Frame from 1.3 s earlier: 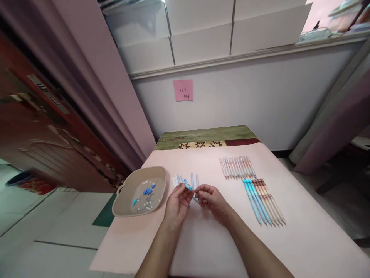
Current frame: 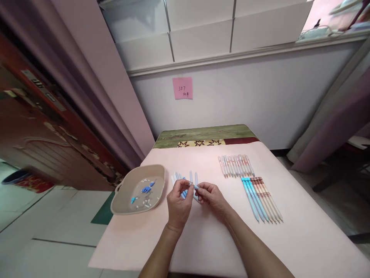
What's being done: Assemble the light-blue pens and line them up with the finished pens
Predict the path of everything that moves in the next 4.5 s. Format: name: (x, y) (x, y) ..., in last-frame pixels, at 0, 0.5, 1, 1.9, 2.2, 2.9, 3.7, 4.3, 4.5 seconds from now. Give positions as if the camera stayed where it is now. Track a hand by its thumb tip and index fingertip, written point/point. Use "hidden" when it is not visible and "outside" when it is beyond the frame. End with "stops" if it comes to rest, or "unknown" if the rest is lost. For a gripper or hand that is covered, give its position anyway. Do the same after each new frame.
light-blue pen top barrel: (194, 187) (194, 187) (188, 185) (201, 187) (200, 183) (200, 182) (212, 177) (207, 181) (204, 183)
left hand: (194, 187)/(190, 186) (193, 189)/(193, 186) (184, 183)/(180, 184) (204, 191)/(201, 188) (202, 191)/(200, 189) (202, 189)/(201, 187) (202, 189)/(201, 188) (198, 186)/(198, 183) (198, 187)/(199, 183)
right hand: (198, 190)/(196, 191) (197, 189)/(195, 192) (200, 188)/(198, 186) (204, 183)/(204, 181) (201, 189)/(202, 181) (199, 186)/(200, 184) (212, 176)/(212, 178) (207, 180)/(209, 179) (205, 180)/(205, 180)

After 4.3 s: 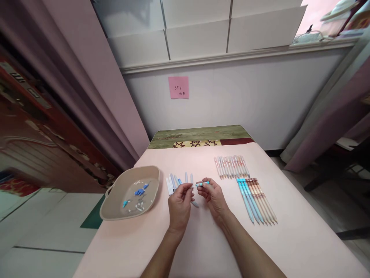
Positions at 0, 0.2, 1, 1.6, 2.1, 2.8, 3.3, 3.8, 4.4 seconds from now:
light-blue pen top barrel: (203, 184) (200, 185) (193, 188) (201, 183) (200, 184) (197, 187) stops
left hand: (193, 189)/(193, 185) (193, 190)/(194, 186) (181, 185)/(183, 181) (183, 187)/(183, 189) (184, 192)/(184, 191) (199, 194)/(196, 195) (197, 191)/(199, 196) (199, 196)/(196, 194) (201, 195)/(198, 194)
right hand: (202, 183)/(204, 181) (200, 183)/(200, 182) (194, 190)/(190, 189) (203, 181)/(199, 184) (200, 183)/(200, 184) (197, 187)/(199, 190) (196, 189)/(195, 191) (198, 187)/(197, 188) (199, 185)/(198, 188)

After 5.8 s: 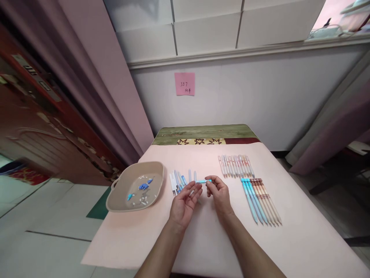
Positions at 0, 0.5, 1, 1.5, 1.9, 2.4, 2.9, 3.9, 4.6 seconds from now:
light-blue pen top barrel: (203, 181) (197, 183) (189, 188) (152, 182) (172, 186) (174, 191) (179, 186) (181, 185) (182, 183)
left hand: (192, 190)/(194, 183) (198, 188)/(196, 184) (185, 184)/(186, 186) (129, 188)/(129, 187) (131, 186)/(126, 184) (142, 194)/(142, 190) (136, 205)/(142, 205) (174, 172)/(175, 171) (179, 174)/(181, 174)
right hand: (207, 181)/(206, 180) (203, 185)/(202, 185) (190, 190)/(191, 187) (153, 183)/(151, 182) (173, 189)/(177, 188) (179, 194)/(179, 193) (180, 190)/(181, 189) (183, 188)/(181, 188) (182, 187)/(182, 188)

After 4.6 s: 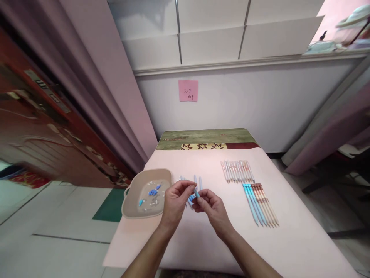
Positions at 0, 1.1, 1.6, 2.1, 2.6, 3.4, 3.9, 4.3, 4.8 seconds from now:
light-blue pen top barrel: (197, 194) (198, 181) (205, 188) (199, 193) (196, 185) (192, 186) (196, 188) (195, 189) (197, 191)
small white pen plunger: (195, 186) hidden hidden hidden hidden hidden (201, 197) (200, 200) (200, 202)
left hand: (194, 187)/(195, 186) (200, 177)/(197, 172) (205, 192)/(207, 181) (198, 193)/(202, 188) (200, 191)/(196, 183) (190, 186)/(191, 183) (192, 186)/(192, 183) (194, 186)/(192, 182) (197, 188)/(193, 185)
right hand: (198, 198)/(196, 197) (210, 186)/(201, 189) (206, 192)/(201, 185) (205, 191)/(201, 185) (205, 191)/(204, 186) (206, 194)/(205, 197) (203, 196)/(201, 197) (202, 197)/(199, 198) (203, 200)/(202, 202)

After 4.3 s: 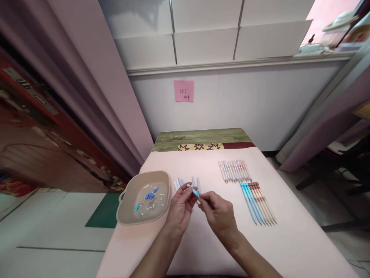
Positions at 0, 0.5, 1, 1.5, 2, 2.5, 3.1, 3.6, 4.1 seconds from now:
light-blue pen top barrel: (194, 191) (196, 193) (186, 194) (174, 193) (195, 201) (198, 199) (201, 197) (212, 204) (209, 205)
left hand: (193, 188)/(190, 184) (195, 191)/(191, 187) (185, 190)/(182, 187) (174, 190)/(171, 189) (194, 205)/(197, 199) (198, 205)/(202, 202) (203, 200)/(200, 197) (211, 216)/(210, 218) (202, 229)/(202, 234)
right hand: (201, 199)/(198, 200) (202, 202)/(201, 204) (209, 201)/(210, 203) (201, 200)/(204, 202) (205, 202)/(201, 202) (205, 205)/(200, 205) (202, 207)/(204, 199) (213, 208)/(212, 206) (207, 213)/(207, 207)

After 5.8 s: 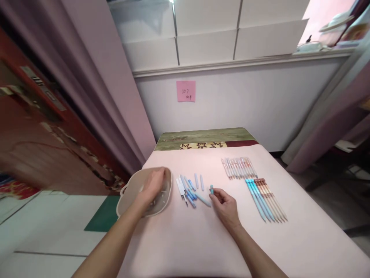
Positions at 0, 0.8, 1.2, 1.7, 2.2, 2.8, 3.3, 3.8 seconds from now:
light-blue pen top barrel: (212, 190) (210, 197) (210, 196) (209, 198) (209, 197) (209, 196) (209, 194) (206, 197)
right hand: (211, 195)/(211, 191) (211, 201)/(208, 197) (211, 201)/(210, 198) (210, 203)/(209, 200) (209, 203)/(209, 200) (209, 202)/(209, 198) (210, 200)/(209, 197) (209, 203)/(206, 199)

